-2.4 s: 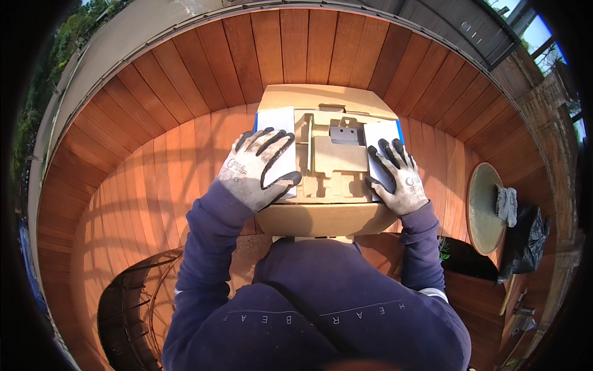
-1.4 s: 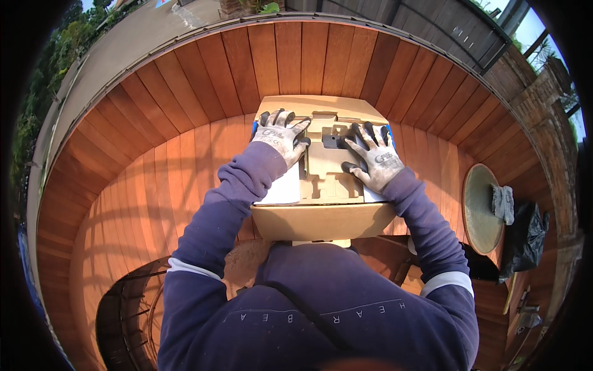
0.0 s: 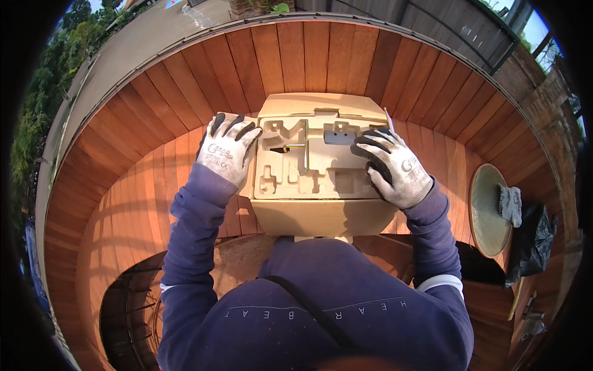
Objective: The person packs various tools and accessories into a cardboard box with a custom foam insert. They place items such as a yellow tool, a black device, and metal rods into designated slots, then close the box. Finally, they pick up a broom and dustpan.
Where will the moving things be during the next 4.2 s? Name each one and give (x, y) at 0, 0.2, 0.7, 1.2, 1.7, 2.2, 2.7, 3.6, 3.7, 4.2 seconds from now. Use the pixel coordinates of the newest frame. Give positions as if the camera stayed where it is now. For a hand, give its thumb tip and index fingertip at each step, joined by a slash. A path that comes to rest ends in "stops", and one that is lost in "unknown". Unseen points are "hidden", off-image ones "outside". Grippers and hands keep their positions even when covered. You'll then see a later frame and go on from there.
molded pulp insert tray: (321, 159) (311, 158) (326, 152) (345, 138) (398, 140) (430, 128) (427, 126) stops
metal guide fence with rod: (305, 147) (304, 146) (312, 148) (308, 120) (305, 87) (293, 129) (310, 136) (302, 186) (301, 187) (302, 179)
left hand: (250, 147)/(256, 128) (276, 163)/(280, 139) (304, 150)/(302, 133) (289, 104)/(293, 88) (281, 64)/(286, 54) (280, 120)/(283, 113) (285, 123)/(292, 122) (277, 191)/(286, 184) (275, 189)/(286, 178) (274, 181)/(280, 171)
right hand: (370, 171)/(362, 146) (329, 199)/(319, 168) (362, 170)/(352, 133) (404, 151)/(390, 106) (438, 162)/(431, 125) (467, 176)/(474, 139) (465, 178)/(475, 143) (460, 177)/(473, 146) (460, 178)/(473, 146) (458, 177)/(468, 143)

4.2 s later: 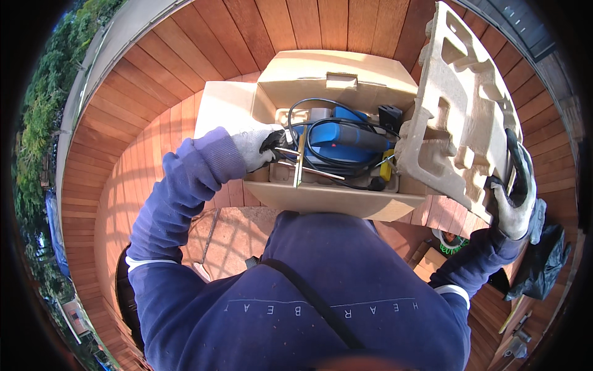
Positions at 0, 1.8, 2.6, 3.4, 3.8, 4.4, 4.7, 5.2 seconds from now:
molded pulp insert tray: (461, 113) (462, 115) (460, 111) (459, 109) (452, 107) (330, 131) (330, 134) (309, 138)
metal guide fence with rod: (301, 160) (282, 127) (284, 122) (295, 116) (285, 120) stops
left hand: (272, 157)/(281, 145) (263, 123)/(270, 117) (278, 109)/(282, 102) (280, 124)/(287, 104) (207, 118)/(194, 95) (244, 155)/(246, 139) (270, 162)/(266, 150) (263, 162)/(259, 143)
right hand: (490, 182)/(510, 143) (491, 183)/(508, 141) (490, 181)/(506, 138) (490, 179)/(509, 138) (491, 185)/(518, 144) (378, 156)/(370, 118) (368, 158)/(359, 120) (325, 148)/(311, 100)

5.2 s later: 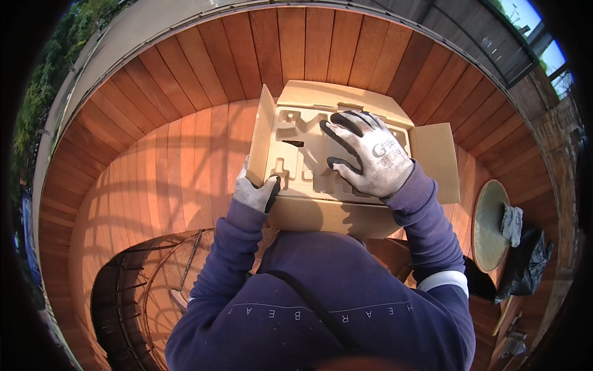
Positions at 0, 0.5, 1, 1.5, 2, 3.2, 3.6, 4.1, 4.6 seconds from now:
blue and yellow cardboard tool box: (338, 172) (338, 175) (345, 171) (342, 173) (348, 170) (352, 170) (351, 168) (349, 169) (335, 170)
molded pulp insert tray: (324, 156) (331, 150) (322, 157) (352, 129) (372, 111) (321, 156) (328, 156) (368, 165) (368, 165)
left hand: (272, 179)/(270, 161) (269, 172)/(270, 164) (272, 169)/(277, 169) (267, 163)/(274, 159) (270, 161)/(278, 158) (280, 169)/(282, 167) (280, 170)/(282, 168) (289, 188)/(290, 164) (256, 166)/(251, 145)
right hand: (337, 165)/(329, 122) (289, 174)/(287, 139) (362, 170)/(346, 138) (406, 134)/(397, 103) (412, 123)/(399, 103) (370, 171)/(350, 144) (366, 173)/(351, 140) (476, 164)/(469, 147) (404, 182)/(407, 162)

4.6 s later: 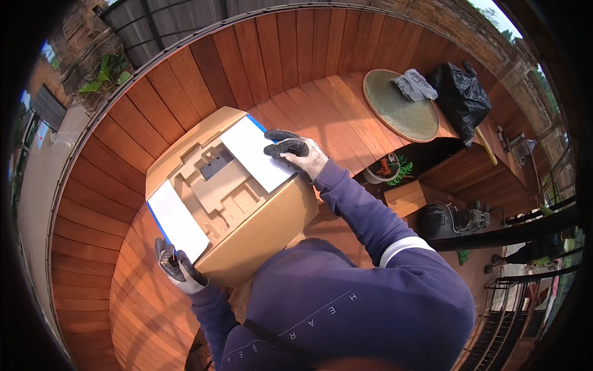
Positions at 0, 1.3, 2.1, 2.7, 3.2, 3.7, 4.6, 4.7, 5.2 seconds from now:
blue and yellow cardboard tool box: (233, 199) (225, 196) (217, 194) (237, 204) (231, 205) (243, 214) (224, 201) (217, 198) (226, 198)
left hand: (178, 254)/(162, 244) (162, 290)/(150, 271) (166, 183)/(159, 175) (151, 238)/(155, 216) (187, 270)/(185, 247) (224, 261)/(208, 234) (170, 210)/(167, 199) (171, 211)/(163, 194) (189, 198)/(184, 186)
right hand: (281, 159)/(270, 142) (290, 179)/(279, 160) (274, 180)/(268, 164) (327, 179)/(313, 169) (331, 167)/(318, 120) (354, 171)/(319, 159) (244, 155)/(221, 131) (247, 158)/(225, 128) (246, 164)/(231, 141)

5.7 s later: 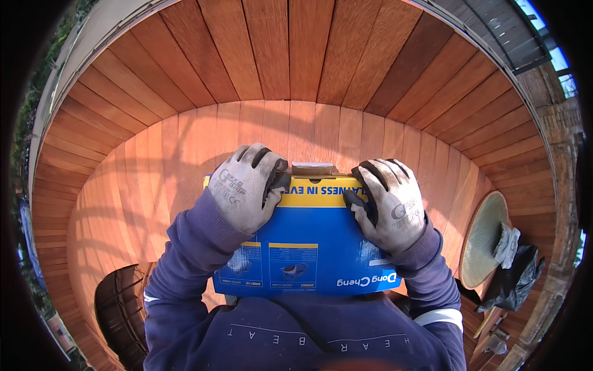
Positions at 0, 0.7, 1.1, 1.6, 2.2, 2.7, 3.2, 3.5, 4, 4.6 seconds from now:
blue and yellow cardboard tool box: (306, 236) (307, 231) (303, 233) (303, 234) (301, 239) (302, 244) (308, 217) (291, 197) (322, 277) (400, 342)
left hand: (271, 187)/(279, 157) (287, 151)/(280, 149) (294, 156)/(295, 145) (301, 156)/(302, 151) (305, 161)/(303, 153) (299, 167)/(306, 156) (203, 151)/(210, 146) (249, 186)/(252, 183) (279, 211)/(280, 198) (432, 305)/(426, 296)
right hand: (355, 205)/(361, 167) (337, 140)/(340, 132) (331, 155)/(327, 148) (336, 154)/(325, 150) (328, 158)/(328, 150) (329, 171)/(325, 157) (381, 190)/(373, 177) (371, 185)/(365, 177) (375, 262)/(388, 249) (392, 332)/(399, 324)

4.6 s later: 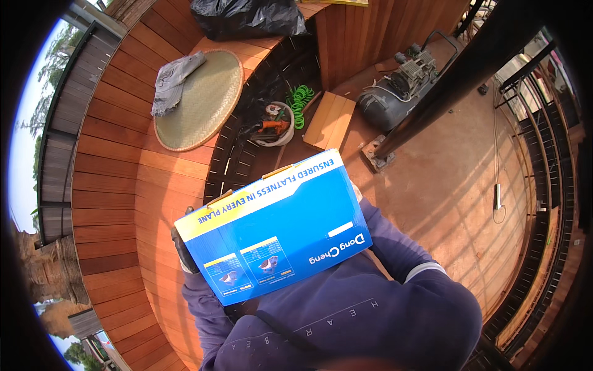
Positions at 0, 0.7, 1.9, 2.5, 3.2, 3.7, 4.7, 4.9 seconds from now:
blue and yellow cardboard tool box: (275, 227) (331, 150) (332, 113) (335, 113) (335, 113) hidden hidden hidden
left hand: (190, 227)/(208, 212) (286, 153)/(292, 158) (327, 155)/(330, 158) (281, 171)/(281, 172) (342, 178)/(342, 176) (400, 199)/(401, 197) (400, 311)/(400, 306) (387, 326)/(388, 322)
right hand: (321, 193)/(316, 180) (370, 131)/(368, 123) (331, 92)/(334, 94) (373, 196)/(373, 204) (370, 270)/(365, 272) (371, 290)/(364, 290) (329, 346)/(323, 343) (315, 346)/(308, 342)

